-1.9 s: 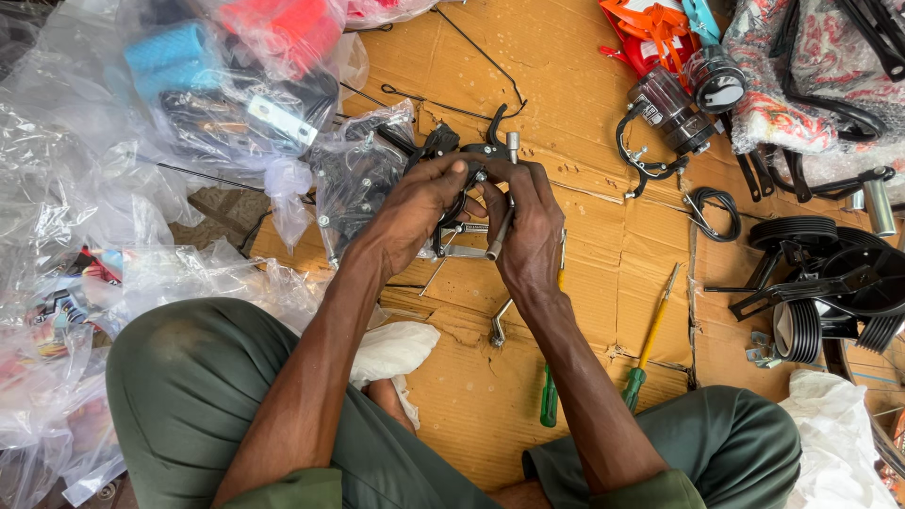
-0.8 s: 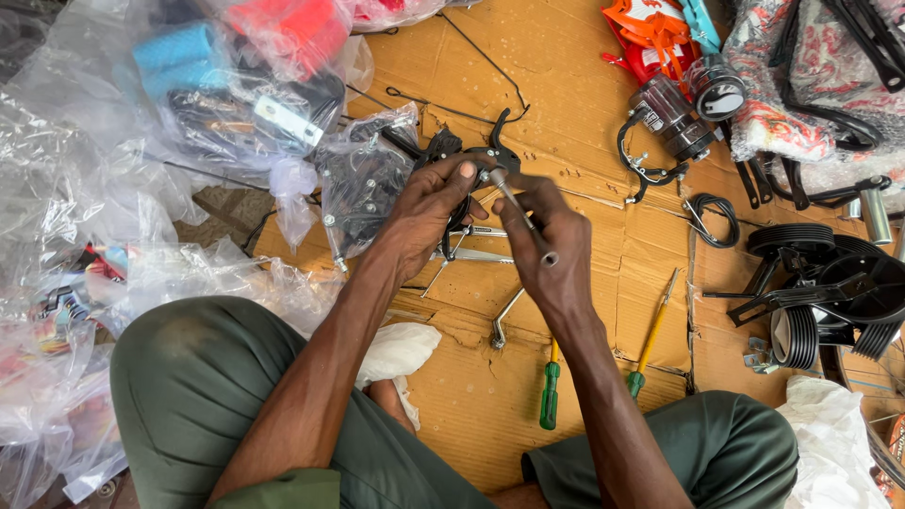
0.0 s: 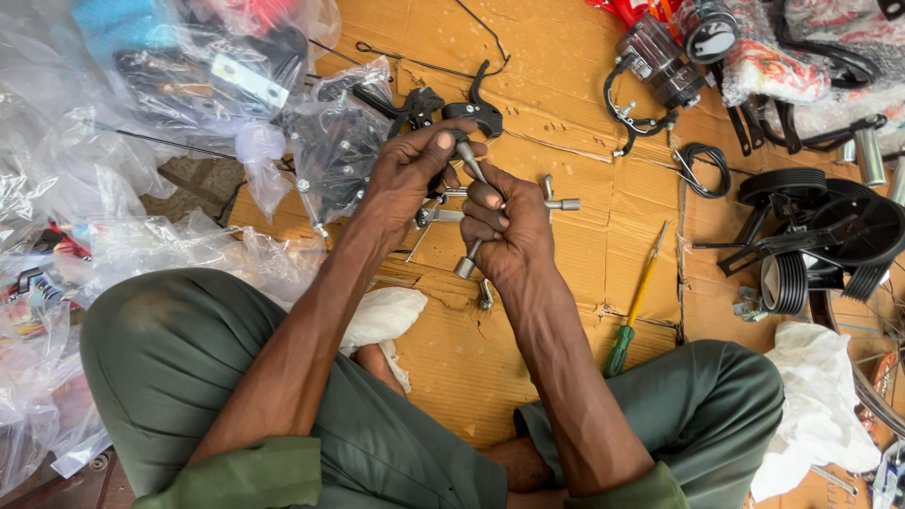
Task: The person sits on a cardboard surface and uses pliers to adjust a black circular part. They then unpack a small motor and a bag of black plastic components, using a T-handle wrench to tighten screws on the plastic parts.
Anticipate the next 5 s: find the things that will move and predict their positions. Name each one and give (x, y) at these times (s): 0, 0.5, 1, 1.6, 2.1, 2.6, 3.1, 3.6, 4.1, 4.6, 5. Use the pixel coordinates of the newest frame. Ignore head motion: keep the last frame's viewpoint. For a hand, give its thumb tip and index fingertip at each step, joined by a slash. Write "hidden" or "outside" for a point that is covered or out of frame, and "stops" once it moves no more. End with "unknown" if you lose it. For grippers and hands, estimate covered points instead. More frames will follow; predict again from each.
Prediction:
black bicycle brake caliper: (436, 177) (420, 117) (428, 139) (384, 123) (397, 140) (391, 144) (380, 108) (382, 119) (379, 118) (386, 124) (391, 123)
Y-shaped metal socket wrench: (498, 206) (499, 202) (481, 196) (467, 218) (466, 230) (465, 234) (453, 237) (428, 261) stops
left hand: (452, 136)/(473, 131) (356, 75)/(397, 64) (391, 95)/(463, 93) (358, 82)/(423, 62) (428, 107)/(443, 140) (444, 104)/(435, 135) (405, 73)/(407, 55) (434, 90)/(408, 70) (422, 85)/(417, 79) (405, 75)/(421, 92) (413, 83)/(421, 98)
right hand: (489, 157)/(471, 155) (469, 154)/(460, 158) (453, 158)/(451, 155) (417, 200)/(408, 192) (419, 213)/(409, 200) (449, 232)/(400, 190) (457, 268)/(430, 229) (406, 176)/(409, 170) (409, 188)/(418, 154) (443, 211)/(406, 152) (420, 207)/(404, 154)

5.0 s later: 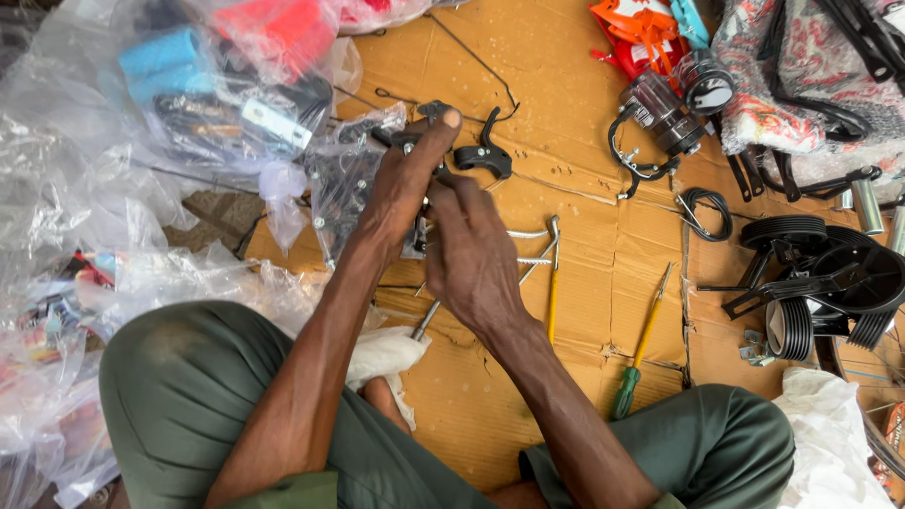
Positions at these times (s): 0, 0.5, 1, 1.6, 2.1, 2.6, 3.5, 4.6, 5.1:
black bicycle brake caliper: (427, 163) (520, 183) (656, 148) (673, 135) stops
small clear plastic bag of black brake parts: (344, 184) (344, 184) (344, 184) (344, 184) (379, 179) (429, 144) (448, 174) (521, 205) (503, 198)
left hand: (441, 121)/(444, 131) (482, 177)/(457, 127) (410, 113)/(416, 118) (313, 109)/(328, 118) (400, 181)/(391, 161) (451, 162)/(395, 121) (428, 169)/(421, 162) (486, 189)/(451, 163) (456, 153)/(440, 140)
right hand: (441, 235)/(429, 185) (514, 192)/(515, 185) (687, 146)/(680, 153) (530, 173)/(538, 153) (418, 174)/(418, 168) (454, 121)/(461, 122) (436, 175)/(437, 159) (499, 184)/(523, 166) (509, 161)/(503, 159)

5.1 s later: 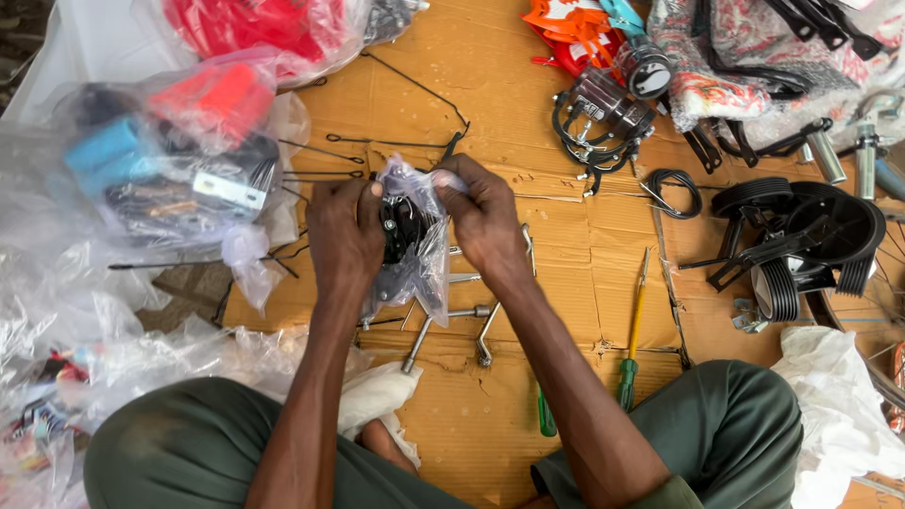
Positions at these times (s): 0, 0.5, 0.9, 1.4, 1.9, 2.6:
small clear plastic bag of black brake parts: (407, 238) (399, 240) (402, 258) (433, 232) (443, 149) (421, 232)
left hand: (387, 190)/(371, 180) (364, 191)/(362, 201) (375, 172)/(364, 187) (408, 191)/(409, 209) (365, 164)/(373, 178) (369, 222)/(351, 229)
right hand: (437, 187)/(431, 187) (410, 196)/(420, 156) (419, 196)/(394, 171) (471, 119)/(463, 114) (539, 39)/(529, 43) (458, 162)/(465, 159)

